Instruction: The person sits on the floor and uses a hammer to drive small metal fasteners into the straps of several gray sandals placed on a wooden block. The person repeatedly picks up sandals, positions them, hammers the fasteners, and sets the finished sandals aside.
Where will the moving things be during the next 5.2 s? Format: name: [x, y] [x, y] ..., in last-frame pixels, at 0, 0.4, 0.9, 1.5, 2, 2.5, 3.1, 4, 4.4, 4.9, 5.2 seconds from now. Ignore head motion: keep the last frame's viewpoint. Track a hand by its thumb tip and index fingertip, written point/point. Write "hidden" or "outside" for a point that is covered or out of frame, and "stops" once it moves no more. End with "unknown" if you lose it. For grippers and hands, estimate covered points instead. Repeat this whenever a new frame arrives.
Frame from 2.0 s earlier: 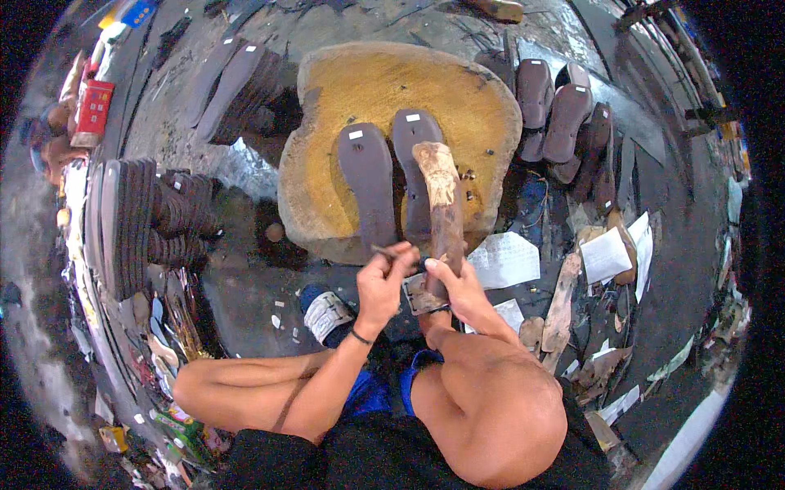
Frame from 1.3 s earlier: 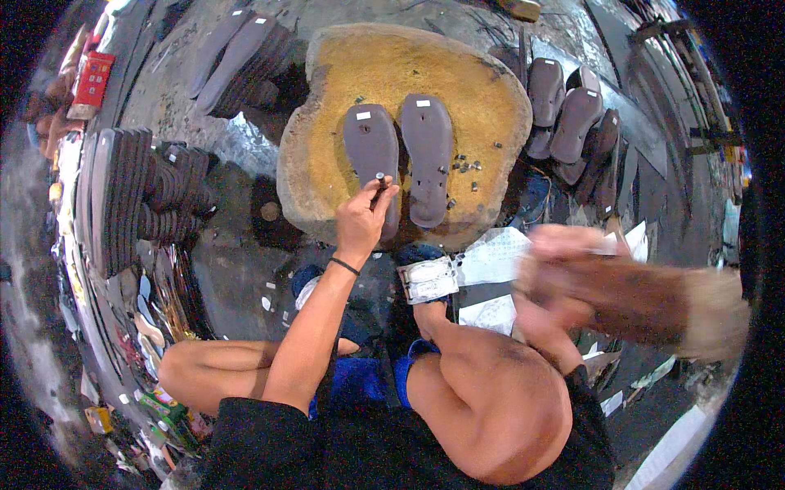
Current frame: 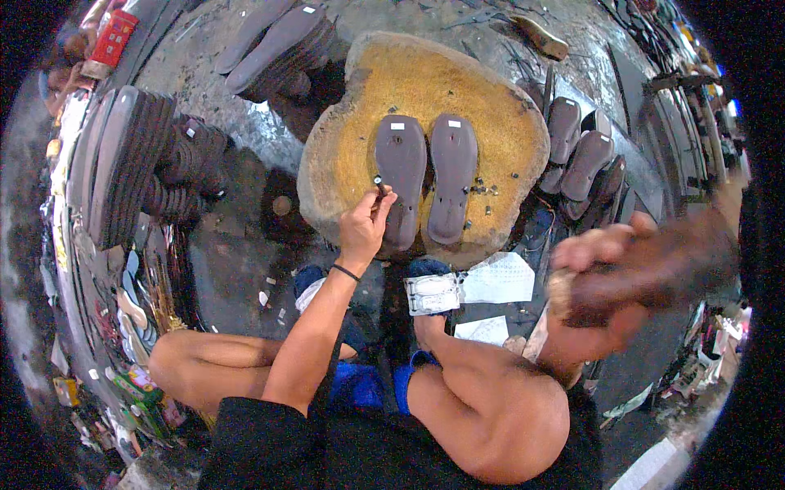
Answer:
wooden club mallet: [650, 269] [513, 232] [538, 276] [538, 276] [538, 276] [538, 276] [538, 276] [520, 281] [517, 239] [610, 198] [422, 159]
thin metal punch: [380, 189] [390, 190] [343, 181] hidden hidden hidden [400, 232] [272, 183] [347, 133] [369, 136] [369, 143]
gray sandal sole: [400, 179] [400, 179] [400, 179] [449, 155] hidden hidden hidden hidden hidden hidden hidden
gray sandal sole: [451, 178] [451, 178] [451, 175] [450, 175] [607, 154] stops
gray sandal sole: hidden hidden hidden hidden [372, 105] [397, 154] [380, 180] stops
gray sandal sole: hidden hidden hidden hidden [377, 108] [429, 172] [424, 169] stops
gray sandal sole: hidden hidden hidden hidden [364, 115] [463, 179] stops
left hand: [392, 197]/[386, 193] [402, 197]/[391, 196] [343, 170]/[354, 176] [270, 78]/[253, 50] [377, 129]/[343, 113] [416, 185]/[376, 178] [416, 241]/[411, 223] [281, 180]/[276, 175] [358, 132]/[353, 125] [377, 143]/[372, 135] [380, 144]/[368, 144]
right hand: [628, 299]/[616, 214] [481, 283]/[486, 277] [439, 236]/[462, 202] [444, 251]/[474, 207] [489, 210]/[514, 181] [461, 219]/[492, 196] [431, 250]/[423, 255] [504, 302]/[512, 299] [484, 284]/[489, 282] [503, 205]/[482, 170] [401, 212]/[404, 211]

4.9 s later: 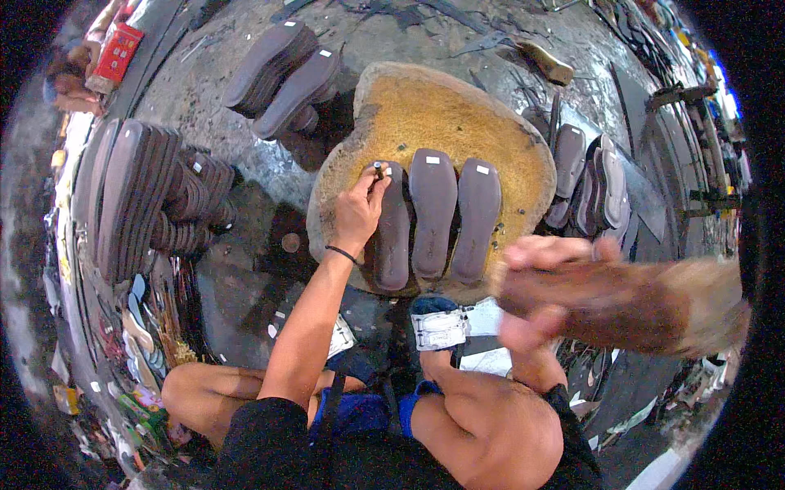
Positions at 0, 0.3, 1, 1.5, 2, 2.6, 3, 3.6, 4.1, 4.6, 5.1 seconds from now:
wooden club mallet: [619, 306] [432, 211] [505, 222] [652, 294] [464, 209] [545, 237] [670, 316] [520, 242] [502, 275] [539, 295] [656, 327]
thin metal punch: [378, 173] [378, 179] [399, 157] [421, 159] [400, 144] [458, 161] [475, 170] [456, 231] [252, 239] [462, 221] [474, 226]
left hand: [387, 181]/[381, 171] [389, 181]/[377, 181] [404, 154]/[405, 151] [435, 163]/[428, 158] [410, 136]/[410, 147] [470, 162]/[466, 160] [484, 178]/[479, 169] [467, 231]/[461, 228] [267, 238]/[261, 236] [472, 222]/[469, 213] [485, 236]/[481, 227]
right hand: [516, 274]/[496, 225] [410, 254]/[414, 251] [467, 261]/[469, 254] [555, 290]/[582, 243] [436, 244]/[435, 243] [503, 274]/[506, 269] [608, 304]/[625, 251] [486, 275]/[476, 269] [476, 304]/[475, 299] [496, 327]/[499, 324] [587, 368]/[607, 316]

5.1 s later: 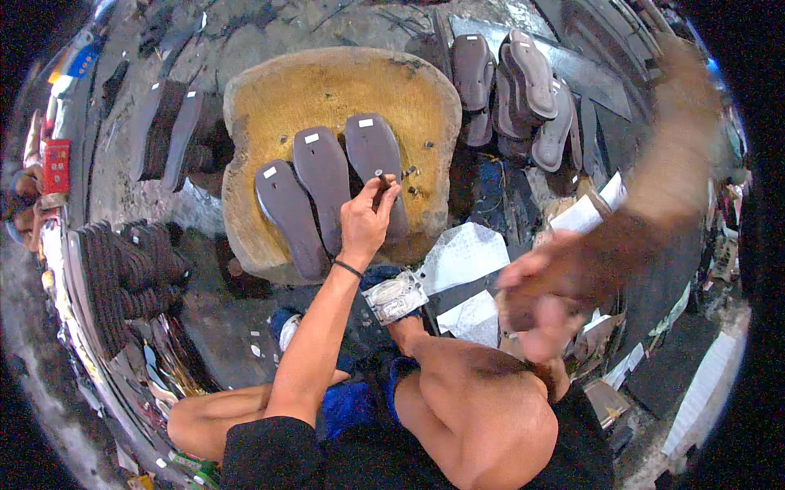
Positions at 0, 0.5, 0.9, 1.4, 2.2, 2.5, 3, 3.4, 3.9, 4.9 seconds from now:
wooden club mallet: [619, 227] [486, 199] [437, 237] [445, 224] [563, 177] [430, 233] [417, 218] [441, 215] [393, 235] [434, 189]
thin metal punch: [381, 183] [398, 194] [395, 192] [373, 192] [362, 187] [380, 204] [355, 249] [330, 190] [341, 213] [312, 198]
left hand: [397, 188]/[390, 181] [408, 196]/[395, 189] [406, 191]/[391, 186] [390, 193]/[388, 199] [380, 191]/[372, 190] [386, 200]/[378, 201] [365, 245]/[364, 236] [343, 191]/[339, 188] [362, 205]/[354, 199] [327, 200]/[322, 198]
right hand: [536, 308]/[551, 229] [461, 256]/[459, 246] [427, 278]/[429, 274] [432, 263]/[423, 260] [501, 269]/[503, 228] [435, 277]/[433, 275] [409, 262]/[407, 258] [424, 276]/[430, 264] [414, 290]/[411, 272] [418, 271]/[421, 244]

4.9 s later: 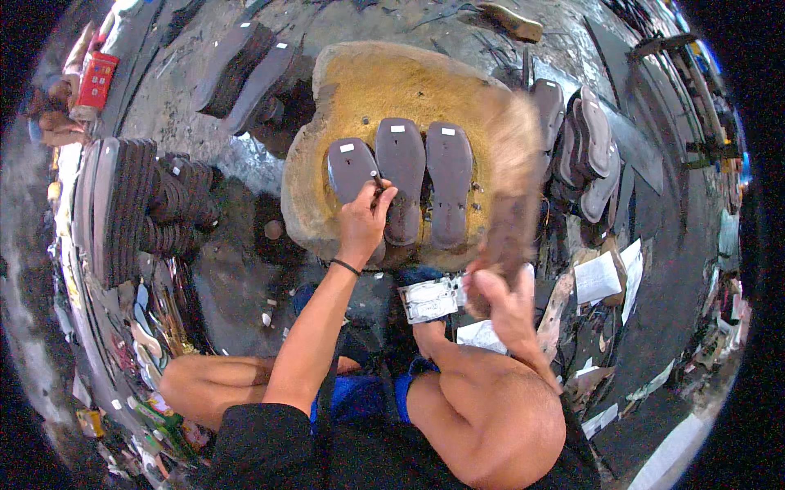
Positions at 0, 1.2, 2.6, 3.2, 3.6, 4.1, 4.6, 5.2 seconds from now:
wooden club mallet: [509, 208] [431, 216] [447, 217] [456, 220] [508, 218] [549, 258] stops
thin metal punch: [377, 184] [367, 251] [325, 215] [343, 204] [362, 204] [300, 208] hidden hidden
gray sandal sole: [355, 184] [355, 184] [355, 184] [355, 184] [355, 184] [355, 184] [355, 184] [381, 169]
gray sandal sole: [401, 179] [401, 179] [401, 179] [401, 179] [401, 179] [401, 179] [403, 173] [388, 166]
gray sandal sole: [449, 184] [449, 184] [449, 184] [449, 184] [449, 184] [449, 184] [417, 165] [404, 161]
left hand: [391, 191]/[386, 187] [372, 246]/[370, 237] [331, 209]/[331, 202] [352, 206]/[346, 199] [365, 216]/[360, 214] [301, 197]/[315, 201] [278, 171]/[289, 165] [260, 120]/[245, 106]
right hand: [481, 276]/[483, 254] [414, 263]/[410, 257] [437, 266]/[430, 260] [444, 283]/[446, 270] [440, 285]/[450, 251] [508, 287]/[534, 271] [408, 239]/[416, 195] [390, 246]/[407, 202]

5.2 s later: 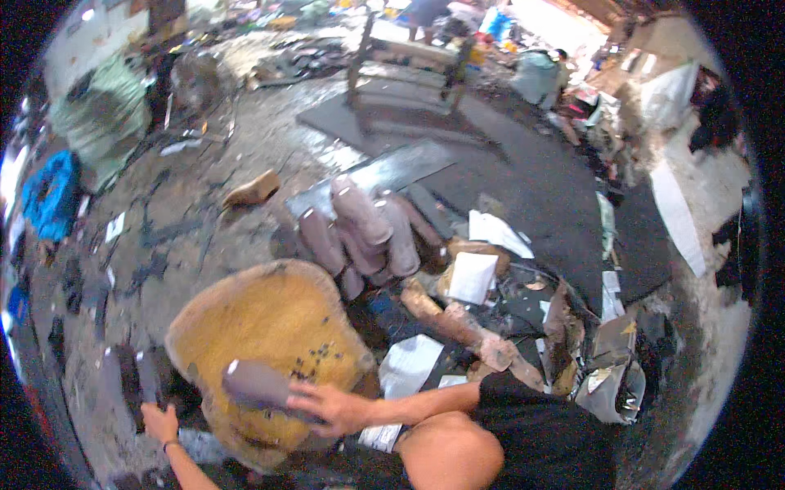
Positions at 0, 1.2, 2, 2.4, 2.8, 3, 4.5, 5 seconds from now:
wooden club mallet: [432, 312] [432, 312] [451, 306] [448, 314] [374, 336] [343, 348] [353, 346] [428, 296]
thin metal punch: hidden hidden [251, 487] [227, 468] [239, 390] [244, 390] [256, 356] [268, 351]
left hand: [183, 408]/[165, 405] [296, 414]/[280, 408] [258, 481]/[251, 482] [228, 464]/[222, 460] [243, 386]/[237, 383] [246, 385]/[243, 382] [261, 353]/[258, 351] [276, 349]/[268, 347]
right hand: [327, 426]/[304, 397] [314, 411]/[300, 387] [466, 329]/[477, 305] [451, 359]/[448, 344] [382, 395]/[377, 379] [359, 402]/[356, 381] [362, 391]/[365, 382] [372, 360]/[369, 295]

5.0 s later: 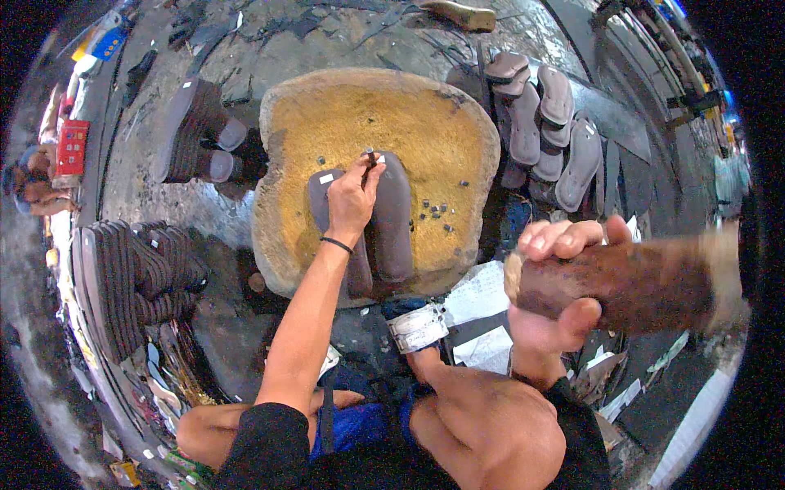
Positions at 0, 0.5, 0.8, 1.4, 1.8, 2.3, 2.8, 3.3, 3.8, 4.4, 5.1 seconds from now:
wooden club mallet: [626, 284] [410, 206] [441, 255] [583, 249] [464, 254] [458, 250] [640, 342] [427, 257] [443, 257] [417, 279] [420, 252]
thin metal punch: [370, 164] [324, 157] [401, 280] [385, 217] [402, 219] [355, 236] [380, 220] [338, 236] [334, 242] [362, 258] [303, 255]
left hand: [382, 168]/[374, 160] [332, 146]/[339, 159] [409, 278]/[409, 274] [399, 226]/[393, 219] [402, 222]/[394, 221] [364, 233]/[367, 229] [392, 230]/[385, 225] [341, 227]/[355, 233] [341, 240]/[344, 236] [368, 262]/[361, 255] [306, 251]/[309, 244]
right hand: [538, 306]/[590, 223] [401, 244]/[399, 247] [426, 293]/[424, 286] [521, 325]/[528, 278] [449, 308]/[446, 297] [438, 298]/[440, 290] [611, 400]/[641, 292] [426, 294]/[417, 294] [429, 307]/[432, 299] [426, 334]/[424, 327] [409, 304]/[413, 296]

